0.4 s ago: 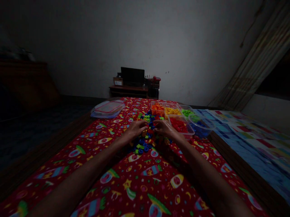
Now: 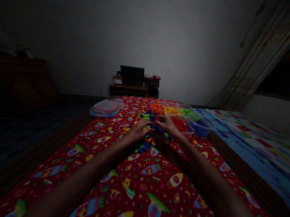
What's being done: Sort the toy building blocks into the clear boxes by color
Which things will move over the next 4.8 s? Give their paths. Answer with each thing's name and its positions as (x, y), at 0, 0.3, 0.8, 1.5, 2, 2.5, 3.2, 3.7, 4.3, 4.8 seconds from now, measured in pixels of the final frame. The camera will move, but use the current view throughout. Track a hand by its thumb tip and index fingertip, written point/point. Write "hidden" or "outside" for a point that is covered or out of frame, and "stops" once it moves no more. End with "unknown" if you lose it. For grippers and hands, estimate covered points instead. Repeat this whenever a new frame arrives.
red building block: hidden hidden (149, 126) (151, 127) (150, 125) (172, 115) hidden hidden hidden hidden
left hand: (151, 129)/(153, 125) (151, 130)/(152, 127) (150, 127)/(151, 126) (150, 125)/(149, 125) (152, 124)/(150, 126) (147, 140)/(152, 133) (143, 131)/(145, 132) (136, 131)/(142, 129) (132, 138)/(136, 138) (133, 137)/(136, 139)
right hand: (156, 122)/(154, 122) (156, 122)/(154, 122) (156, 125)/(153, 123) (153, 129)/(150, 127) (150, 129)/(148, 126) (173, 118)/(170, 116) (167, 120)/(163, 121) (152, 138)/(146, 138) (151, 131)/(151, 135) (148, 135)/(145, 136)

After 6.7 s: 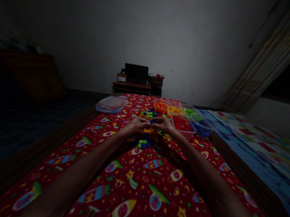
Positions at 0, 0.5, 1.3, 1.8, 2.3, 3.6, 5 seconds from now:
pile of mixed-color blocks: (149, 130) (149, 130) (153, 129) (160, 128) (153, 128) stops
small bunch of blue blocks: (152, 122) (189, 106) hidden hidden hidden hidden hidden
left hand: (150, 124)/(150, 127) (142, 119)/(141, 120) (138, 150)/(137, 127) (156, 128)/(152, 112) (147, 114)/(147, 114) (145, 133)/(144, 134) (153, 127)/(150, 131)
right hand: (152, 125)/(150, 122) (188, 109)/(187, 106) (181, 109)/(179, 108) (174, 115)/(171, 116) (162, 121)/(158, 119) (159, 127)/(155, 121) (153, 129)/(149, 126)

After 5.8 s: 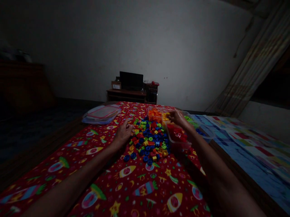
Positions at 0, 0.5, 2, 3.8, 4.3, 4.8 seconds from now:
small bunch of yellow blocks: (167, 115) (171, 108) hidden hidden hidden hidden
left hand: (133, 125)/(134, 120) (126, 125)/(128, 119) (133, 135)/(136, 129) (132, 138)/(133, 136) (138, 139)/(138, 135) (137, 132)/(137, 129)
right hand: (168, 117)/(167, 119) (170, 108)/(169, 107) (153, 141)/(150, 142) (150, 141)/(147, 141) unknown

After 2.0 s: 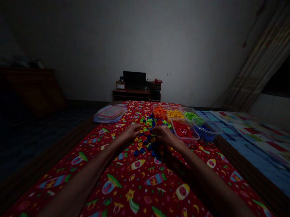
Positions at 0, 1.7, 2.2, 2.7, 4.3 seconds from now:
small bunch of yellow blocks: (142, 130) (143, 132) (146, 131) (141, 127) (174, 106)
left hand: (141, 132)/(143, 127) (140, 134)/(141, 133) (145, 136)/(145, 132) (144, 129)/(144, 127) (131, 133)/(132, 131)

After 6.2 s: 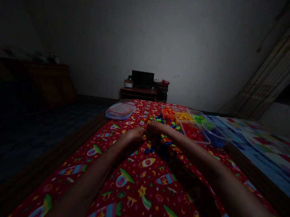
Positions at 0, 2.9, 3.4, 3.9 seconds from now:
small bunch of yellow blocks: (148, 127) (187, 108) hidden hidden
left hand: (142, 140)/(144, 139) (147, 126)/(149, 125) (146, 122)/(146, 119) (160, 115)/(160, 116)
right hand: (151, 130)/(149, 132) (183, 101)/(185, 104) unknown

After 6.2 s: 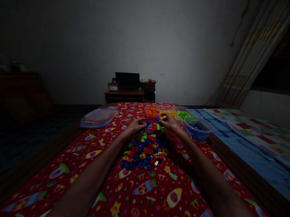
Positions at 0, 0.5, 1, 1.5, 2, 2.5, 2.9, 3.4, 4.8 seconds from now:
blue building block: (158, 119) (157, 118) (191, 111) hidden hidden hidden hidden hidden hidden
blue building block: (148, 123) (154, 121) (190, 113) hidden hidden hidden hidden hidden hidden
lime green building blocks: hidden hidden hidden hidden (158, 127) (155, 124) (155, 122) (162, 116) hidden
left hand: (147, 126)/(147, 120) (156, 127)/(154, 116) (153, 124)/(154, 123) (159, 124)/(160, 123) (156, 128)/(158, 127) (154, 127)/(152, 126) (152, 125)/(152, 116) (157, 123)/(159, 120) (144, 122)/(143, 123)
right hand: (159, 120)/(159, 115) (153, 122)/(152, 123) (188, 115)/(190, 116) (191, 107)/(188, 107) (182, 109)/(179, 111) (170, 115)/(169, 118) (169, 116)/(167, 118) (165, 120)/(163, 120) (178, 108)/(182, 108)

